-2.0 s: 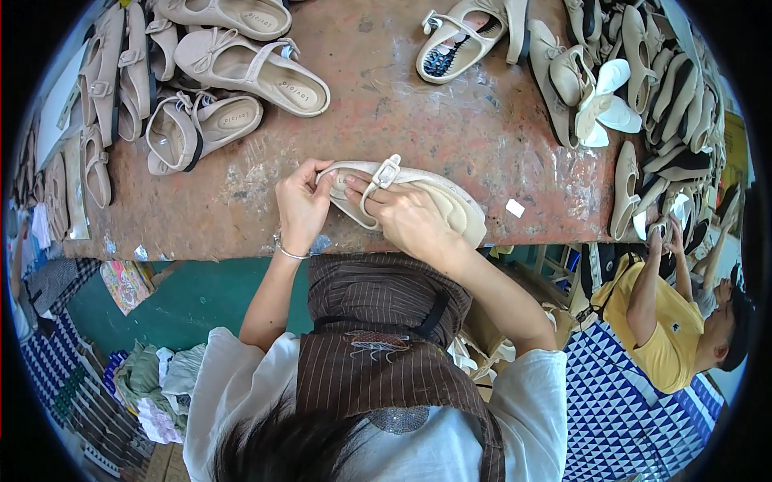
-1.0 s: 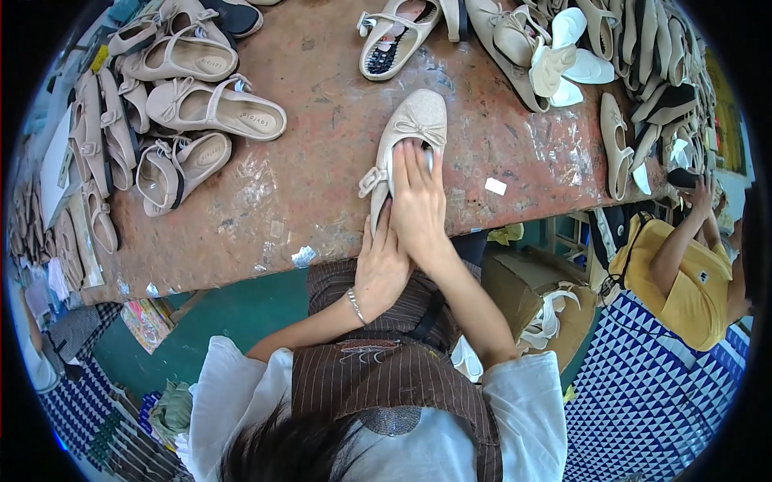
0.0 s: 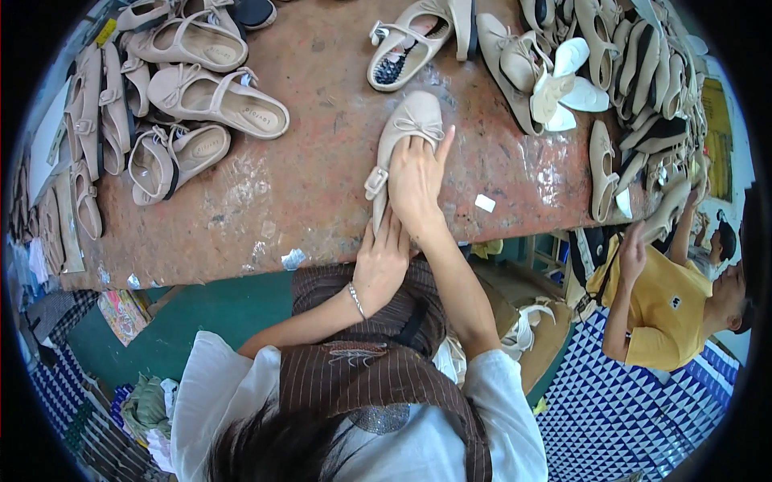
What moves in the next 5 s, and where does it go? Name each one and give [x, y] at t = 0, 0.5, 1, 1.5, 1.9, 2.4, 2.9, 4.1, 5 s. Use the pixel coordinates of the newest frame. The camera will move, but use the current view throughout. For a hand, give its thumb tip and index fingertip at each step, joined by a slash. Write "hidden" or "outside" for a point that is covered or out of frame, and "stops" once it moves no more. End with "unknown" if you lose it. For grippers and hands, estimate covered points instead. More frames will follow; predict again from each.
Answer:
beige strap shoe with bow: [403, 163] [394, 160] [336, 127] [341, 158] [182, 125] [77, 180] stops
beige strap shoe with bow: [663, 211] [663, 211] [546, 136] [436, 181] [267, 125] [117, 71] stops
beige strap shoe with bow: [409, 46] [409, 46] [409, 46] [409, 46] [409, 46] [409, 46] [409, 46] [365, 206] [360, 204]
beige insole with white underside: [403, 175] [400, 169] [353, 126] [365, 161] hidden hidden hidden hidden hidden
beige insole with white underside: [549, 96] [549, 96] [549, 96] [530, 100] [524, 113] [516, 121] [543, 157] [483, 210] [354, 209]
beige insole with white underside: hidden hidden hidden hidden hidden [485, 128] [482, 149] [525, 111] [525, 111]
beige insole with white underside: [568, 63] [568, 63] [568, 63] [569, 67] [527, 63] [508, 72] [437, 85] [535, 53] [535, 53]
left hand: [408, 249]/[401, 219] [418, 246]/[405, 209] [356, 203]/[350, 192] [394, 219]/[388, 173] [201, 182]/[205, 150] [441, 134]/[423, 75] [487, 110]/[488, 77] [333, 191]/[347, 171] [313, 215]/[286, 190]
right hand: [404, 161]/[407, 136] [394, 160]/[399, 156] [532, 176]/[534, 172] [548, 88]/[552, 100] [514, 102]/[546, 101] [481, 130]/[518, 104] [532, 155]/[509, 132] [470, 219]/[474, 190] [349, 218]/[344, 211]

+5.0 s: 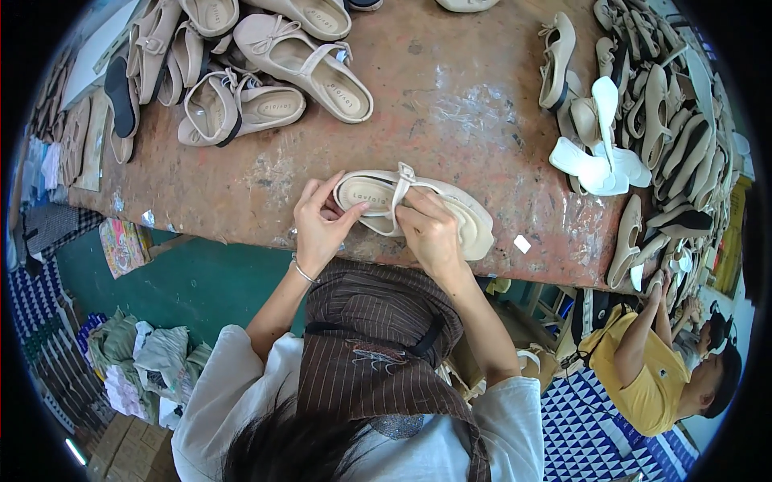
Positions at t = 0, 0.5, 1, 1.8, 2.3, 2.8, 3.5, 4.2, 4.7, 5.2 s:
beige strap shoe with bow: [410, 207] [403, 201] [416, 207] [455, 184] [455, 180] [452, 170] [470, 174] [571, 182] [411, 52] hidden
beige strap shoe with bow: hidden hidden hidden hidden [584, 222] [584, 222] [584, 222] [586, 217] [415, 115] hidden
beige strap shoe with bow: [626, 241] [626, 241] [626, 241] [626, 241] [626, 241] [626, 241] [626, 241] [626, 241] [627, 230] [648, 192]
beige insole with white underside: [416, 212] [416, 212] [420, 212] [442, 190] [445, 186] [438, 179] [433, 168] [525, 158] hidden hidden
beige insole with white underside: [587, 166] [587, 166] [587, 166] [587, 166] [587, 166] [587, 166] [587, 166] [615, 307] [621, 254] [641, 225]
left hand: [364, 204]/[344, 172] [355, 188]/[348, 180] [345, 182]/[343, 184] [425, 268]/[433, 229] [428, 268]/[432, 232] [426, 262]/[435, 232] [449, 220]/[438, 182] [561, 212]/[543, 165] [327, 108]/[335, 81] unknown
right hand: [400, 218]/[398, 210] [396, 226]/[385, 206] [406, 226]/[399, 205] [441, 195]/[448, 161] [441, 188]/[455, 158] [437, 178]/[446, 160] [504, 187]/[497, 157] [635, 303]/[639, 288] [609, 256]/[616, 258] [631, 211]/[639, 212]

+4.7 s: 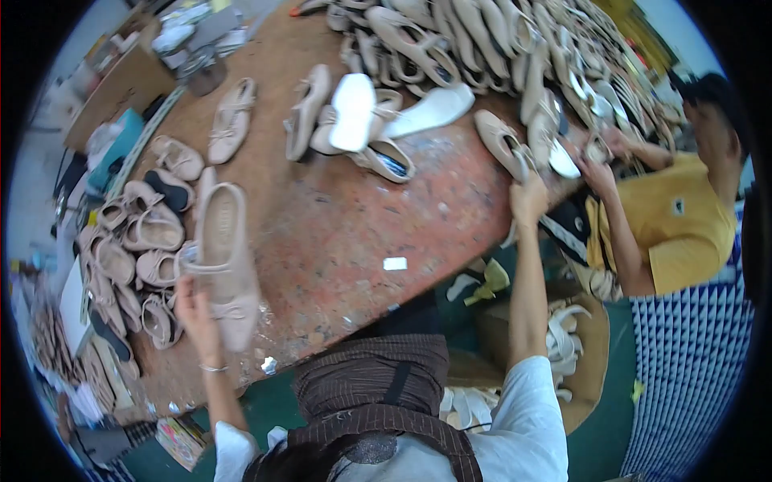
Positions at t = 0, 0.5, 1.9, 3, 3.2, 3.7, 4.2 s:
beige strap shoe with bow: [203, 229] [41, 300] hidden hidden hidden hidden hidden
beige strap shoe with bow: [227, 263] [59, 296] hidden hidden hidden hidden hidden
beige strap shoe with bow: [504, 145] [446, 107] [340, 182] stops
beige strap shoe with bow: [232, 120] [232, 120] [295, 296] [316, 290] [316, 290] [323, 290] [326, 266]
beige insole with white underside: [523, 166] [471, 137] [397, 274] [306, 293] [305, 294] [309, 293] [310, 267]
left hand: [200, 290]/[193, 272] [46, 312]/[42, 307] [333, 308]/[317, 280] [284, 311]/[261, 295] [281, 308]/[263, 296] [266, 299]/[265, 301] [306, 324]/[300, 331]
right hand: [516, 180]/[526, 173] [453, 140]/[464, 129] [404, 240]/[382, 240] [300, 299]/[282, 295] [301, 298]/[283, 294] [313, 310]/[292, 304] [326, 231]/[331, 198]

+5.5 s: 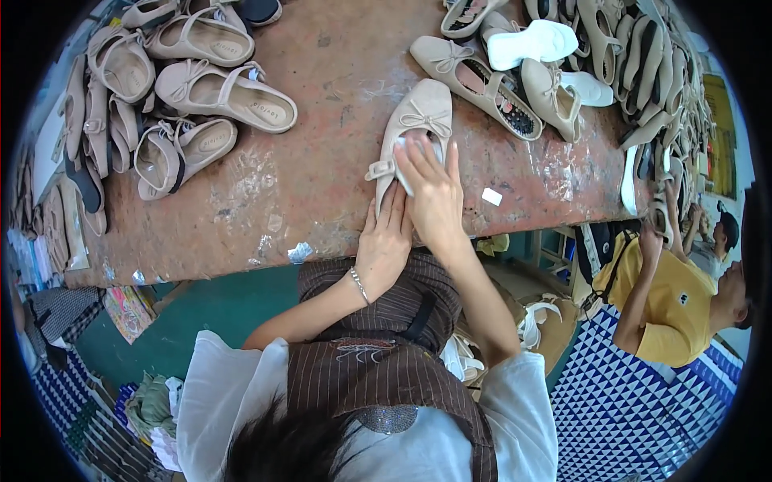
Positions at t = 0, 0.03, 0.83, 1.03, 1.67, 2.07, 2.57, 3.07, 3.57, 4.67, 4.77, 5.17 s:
beige strap shoe with bow: [413, 151] [412, 151] [413, 150] [415, 148] [404, 148] [100, 52] [75, 96] stops
beige strap shoe with bow: [470, 14] [470, 14] [470, 14] [470, 14] [470, 14] [470, 14] [479, 6] [378, 193] [372, 202] [374, 193] [388, 179] [401, 164]
beige insole with white underside: [416, 166] [417, 167] [417, 156] [416, 157] [407, 152] [98, 39] hidden hidden hidden hidden hidden hidden
beige insole with white underside: [532, 45] [532, 45] [532, 45] [532, 45] [532, 45] [526, 43] [643, 142] [474, 181] [388, 208] [379, 194] [394, 175] [404, 201]
left hand: [404, 230]/[404, 194] [405, 232]/[404, 196] [408, 235]/[408, 201] [405, 233]/[406, 205] [410, 216]/[402, 180] [122, 89]/[113, 75] [473, 28]/[473, 15] [321, 222]/[335, 205] [325, 205]/[296, 177] [306, 187]/[306, 186] [322, 203]/[320, 204] [406, 256]/[400, 216]
right hand: [409, 176]/[402, 147] [409, 183]/[401, 152] [406, 180]/[419, 149] [410, 154]/[419, 131] [411, 160]/[399, 141] [537, 59]/[513, 31] [598, 47]/[607, 35] [483, 199]/[482, 170] [373, 218]/[363, 206] [380, 211]/[372, 192] [410, 174]/[409, 149] [401, 219]/[401, 197]

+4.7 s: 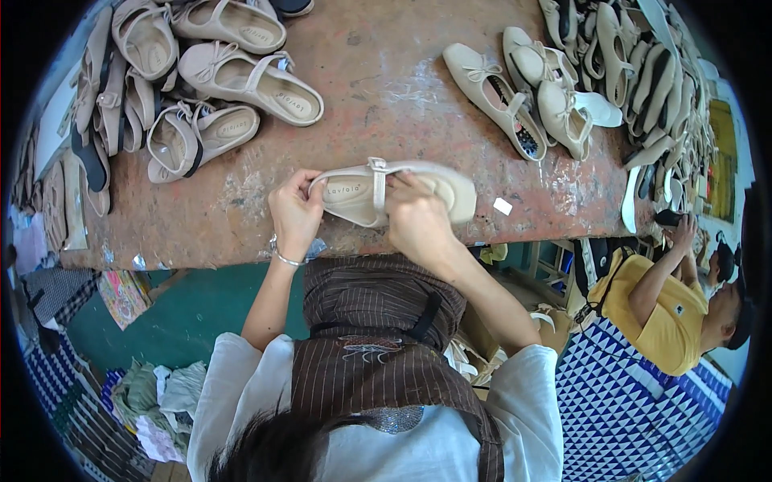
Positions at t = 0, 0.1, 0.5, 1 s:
beige strap shoe with bow: [392, 194] [408, 181] [420, 168] [417, 163]
beige insole with white underside: [398, 195] [414, 178] [423, 204] [418, 184]
left hand: [324, 182]/[323, 182] [339, 200]/[336, 201] [416, 258]/[414, 219] [409, 252]/[412, 221]
right hand: [397, 213]/[390, 193] [429, 179]/[432, 155] [417, 221]/[420, 201] [406, 203]/[409, 162]

